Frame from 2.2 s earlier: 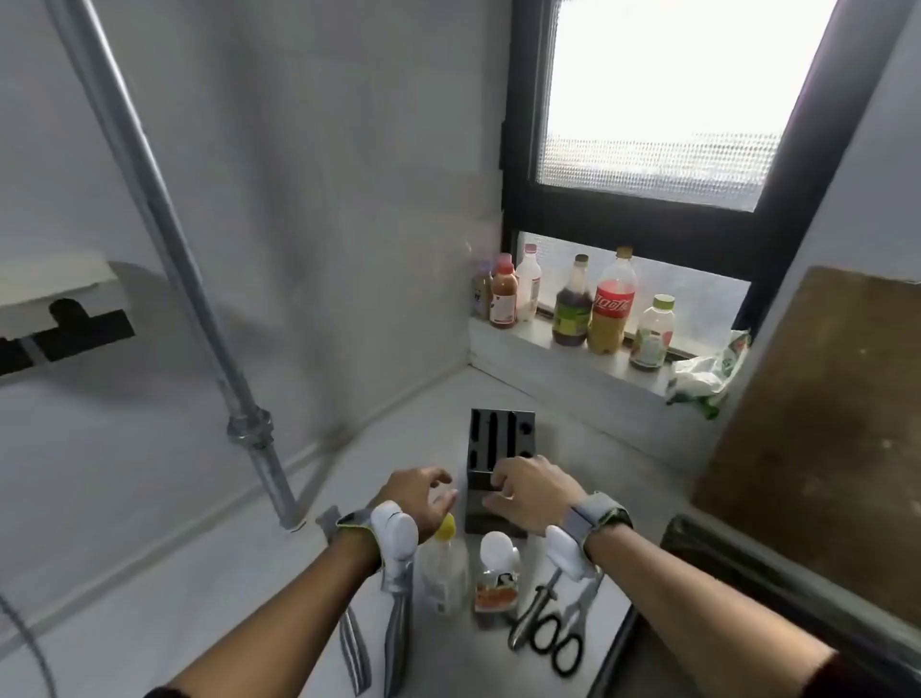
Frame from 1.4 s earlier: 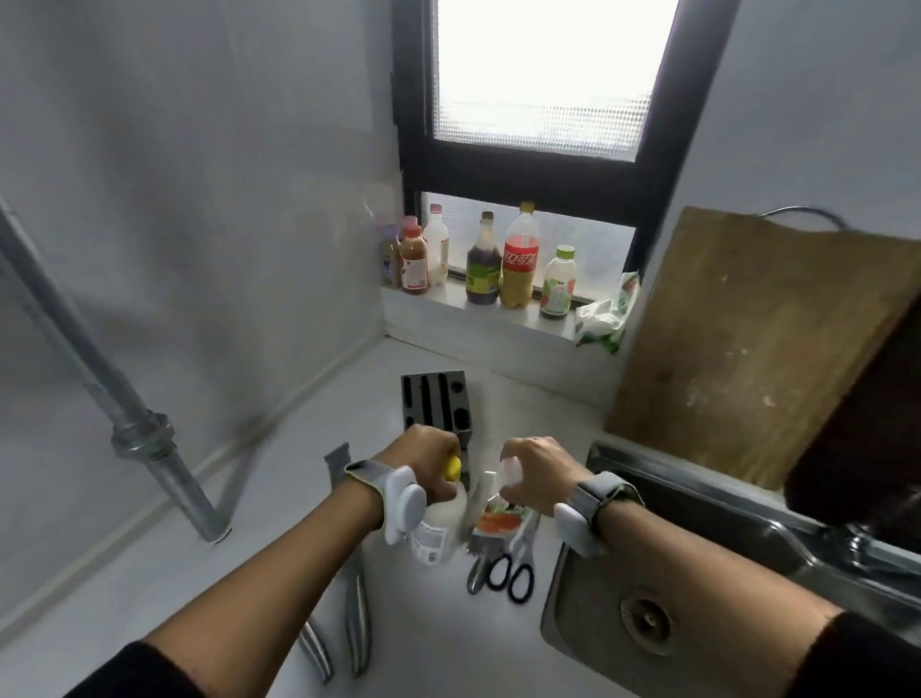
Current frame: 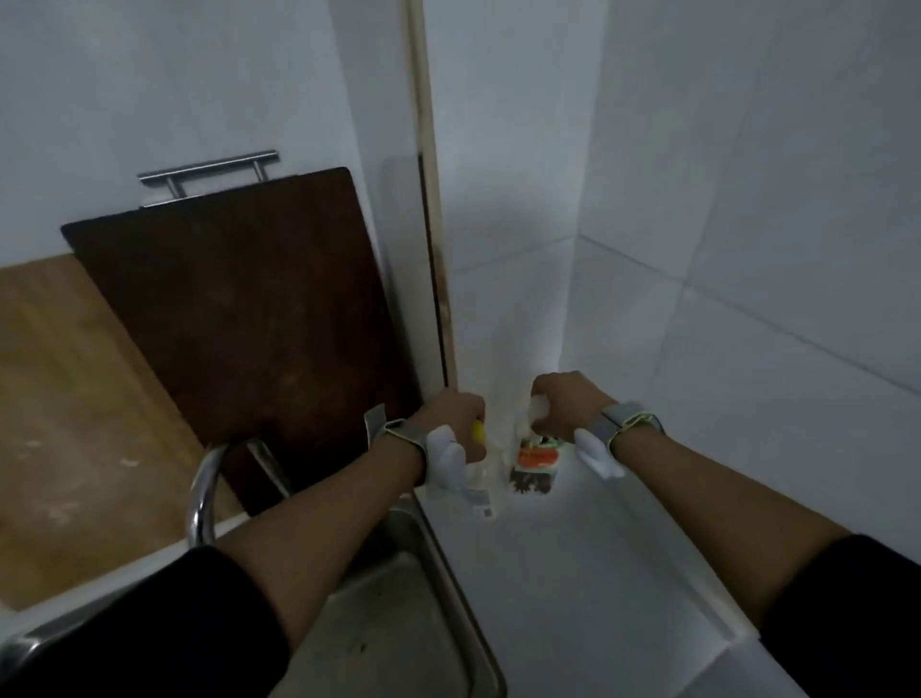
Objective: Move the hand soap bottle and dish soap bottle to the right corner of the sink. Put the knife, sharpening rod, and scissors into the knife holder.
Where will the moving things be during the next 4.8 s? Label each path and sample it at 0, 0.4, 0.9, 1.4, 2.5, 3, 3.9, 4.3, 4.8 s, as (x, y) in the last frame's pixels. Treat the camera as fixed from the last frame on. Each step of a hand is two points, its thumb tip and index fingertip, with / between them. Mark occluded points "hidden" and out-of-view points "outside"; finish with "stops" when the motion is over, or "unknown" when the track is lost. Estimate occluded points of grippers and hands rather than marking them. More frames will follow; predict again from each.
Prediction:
clear soap bottle with yellow pump: (481, 478) (502, 459) (508, 458) (505, 457) hidden hidden hidden hidden hidden
left hand: (482, 440)/(478, 423) (502, 428)/(499, 409) (510, 426)/(508, 411) (502, 418)/(492, 394) outside unknown
right hand: (535, 426)/(534, 400) (534, 418)/(548, 400) (538, 420)/(553, 403) (532, 402)/(555, 391) outside outside outside outside outside

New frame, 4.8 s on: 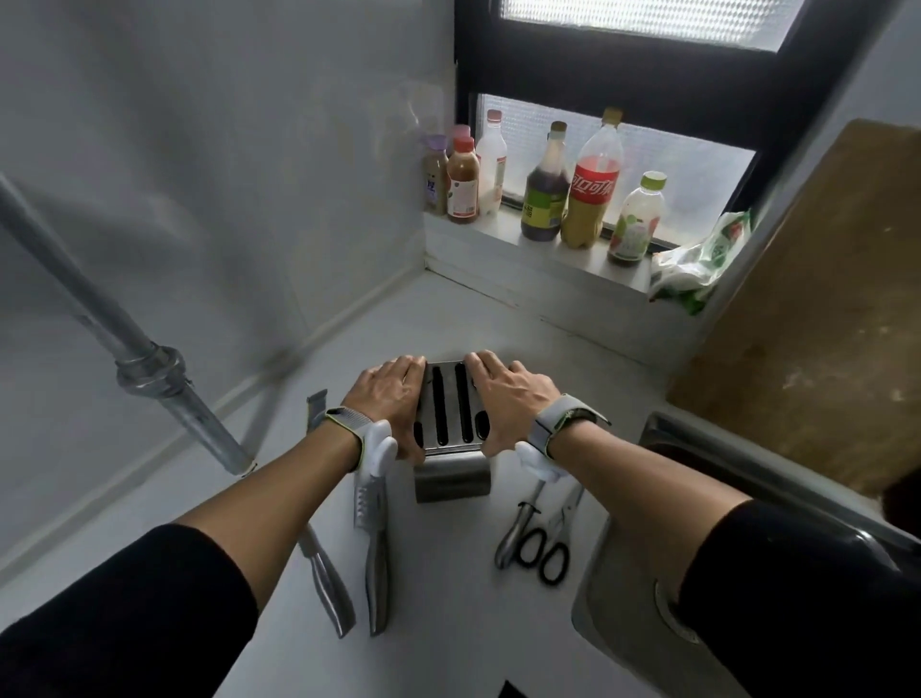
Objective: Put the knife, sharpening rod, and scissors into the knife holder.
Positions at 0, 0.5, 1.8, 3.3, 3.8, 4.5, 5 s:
steel knife holder: (452, 427) (442, 438) (435, 449) stops
large steel knife: (376, 535) (376, 535) (377, 522) (492, 406) (481, 403) (398, 388) (404, 383)
left hand: (431, 452)/(423, 352) (407, 465)/(409, 363) (309, 521)/(322, 494) (387, 472)/(393, 442) (383, 468)/(392, 440) (380, 478)/(398, 431) (256, 515)/(265, 509)
right hand: (486, 453)/(471, 360) (462, 464)/(465, 358) (350, 563)/(376, 555) (506, 422)/(540, 435) (494, 418)/(515, 408) (408, 379)/(406, 382) (278, 453)/(281, 470)

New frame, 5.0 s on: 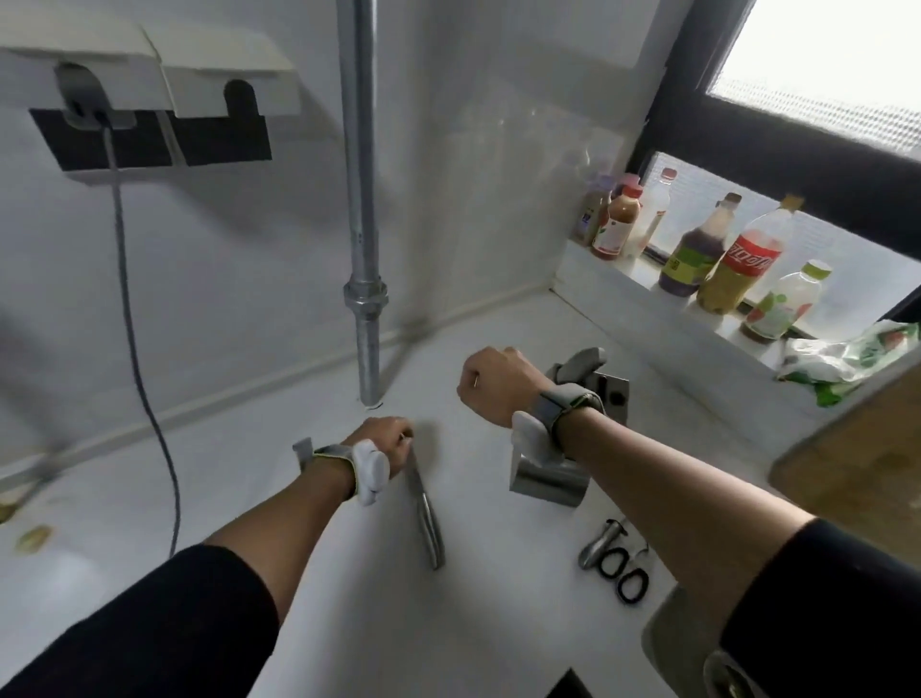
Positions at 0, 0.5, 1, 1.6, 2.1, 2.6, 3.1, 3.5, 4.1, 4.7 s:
small steel knife: (422, 499) (419, 498) (460, 444) (591, 407) (635, 433) (593, 406) (567, 420) stops
steel sharpening rod: (604, 540) (604, 540) (604, 540) (604, 540) (604, 540) (604, 540) (604, 540) (604, 540) (632, 510) (650, 435)
left hand: (408, 437)/(409, 436) (384, 471)/(375, 484) (402, 463)/(394, 474) (480, 431)/(478, 436) (521, 437)/(530, 411) (523, 435)/(541, 413) (517, 473)/(522, 468) (554, 504)/(555, 498) (547, 508)/(550, 503) (542, 455)/(531, 451)
right hand: (465, 387)/(469, 401) (414, 522)/(434, 524) (462, 461)/(455, 463) (611, 412)/(615, 429) (663, 438)/(675, 448) (616, 386)/(614, 385) (586, 429)/(606, 448) (639, 528)/(636, 525) (605, 535)/(590, 525) (654, 439)/(636, 437)

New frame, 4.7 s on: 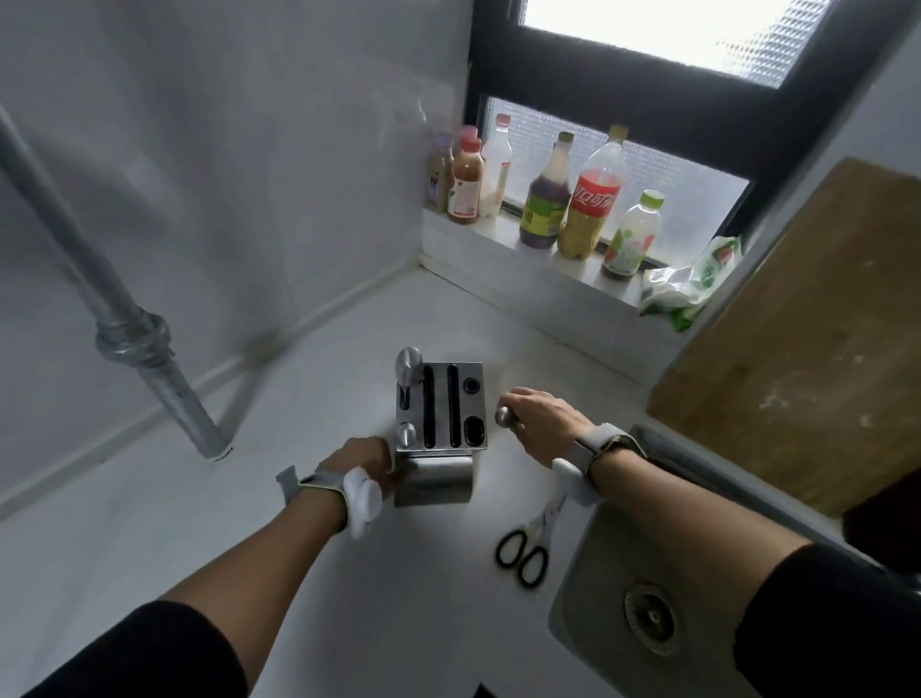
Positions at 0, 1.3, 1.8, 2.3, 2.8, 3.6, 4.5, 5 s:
steel sharpening rod: (509, 417) (482, 330) (482, 371) stops
black-handled scissors: (531, 545) (531, 545) (531, 545) (531, 545) (530, 546) (509, 456) (507, 393) (476, 428)
left hand: (410, 465)/(401, 461) (428, 442)/(416, 354) (428, 448)/(418, 351) (427, 446)/(420, 350) (420, 493)/(401, 445) (411, 481)/(391, 429) (429, 450)/(420, 355) (429, 446)/(418, 356)
right hand: (520, 417)/(503, 418) (504, 303)/(509, 292) (469, 382)/(472, 374) (507, 437)/(512, 425) (536, 553)/(512, 535) (528, 463)/(504, 450) (517, 388)/(515, 373) (475, 439)/(472, 418)

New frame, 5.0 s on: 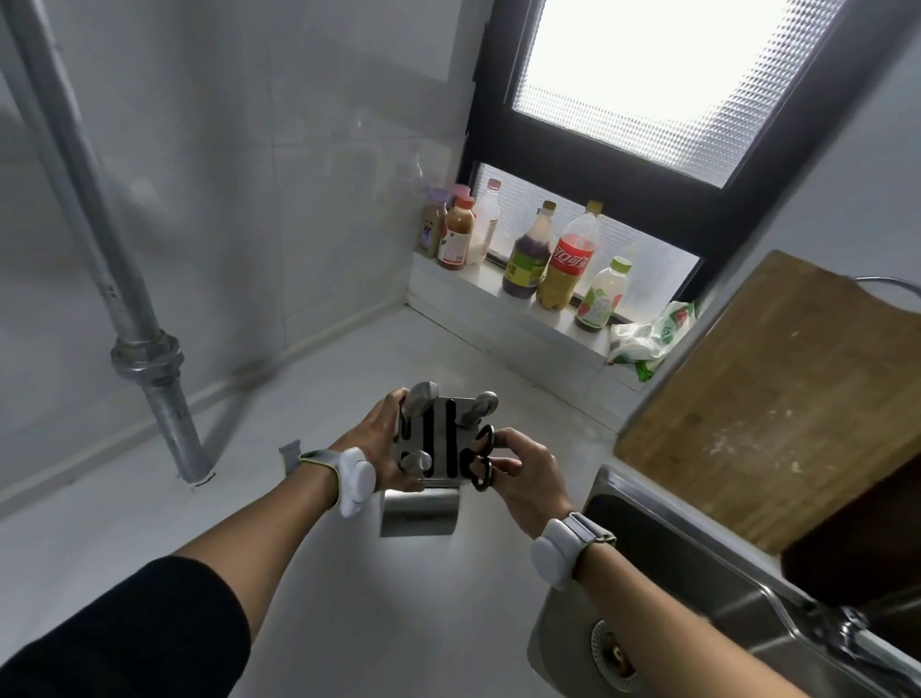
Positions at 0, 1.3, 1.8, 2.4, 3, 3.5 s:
steel knife holder: (430, 462) (430, 460) (446, 459) (540, 426) (598, 412) (589, 413)
large steel knife: (417, 400) (411, 404) (426, 401) (538, 364) (609, 354) (598, 353)
small steel knife: (414, 462) (408, 465) (425, 463) (529, 415) (587, 391) (576, 390)
steel sharpening rod: (479, 409) (476, 407) (490, 405) (591, 380) (652, 379) (642, 381)
black-handled scissors: (481, 458) (486, 450) (504, 449) (605, 416) (653, 401) (636, 401)
left hand: (429, 475)/(422, 390) (421, 474)/(430, 393) (443, 464)/(442, 400) (534, 430)/(542, 363) (587, 409)/(603, 364) (571, 405)/(583, 370)
right hand: (474, 469)/(475, 449) (456, 489)/(459, 394) (476, 481)/(476, 388) (571, 448)/(582, 365) (625, 421)/(642, 372) (614, 421)/(638, 372)

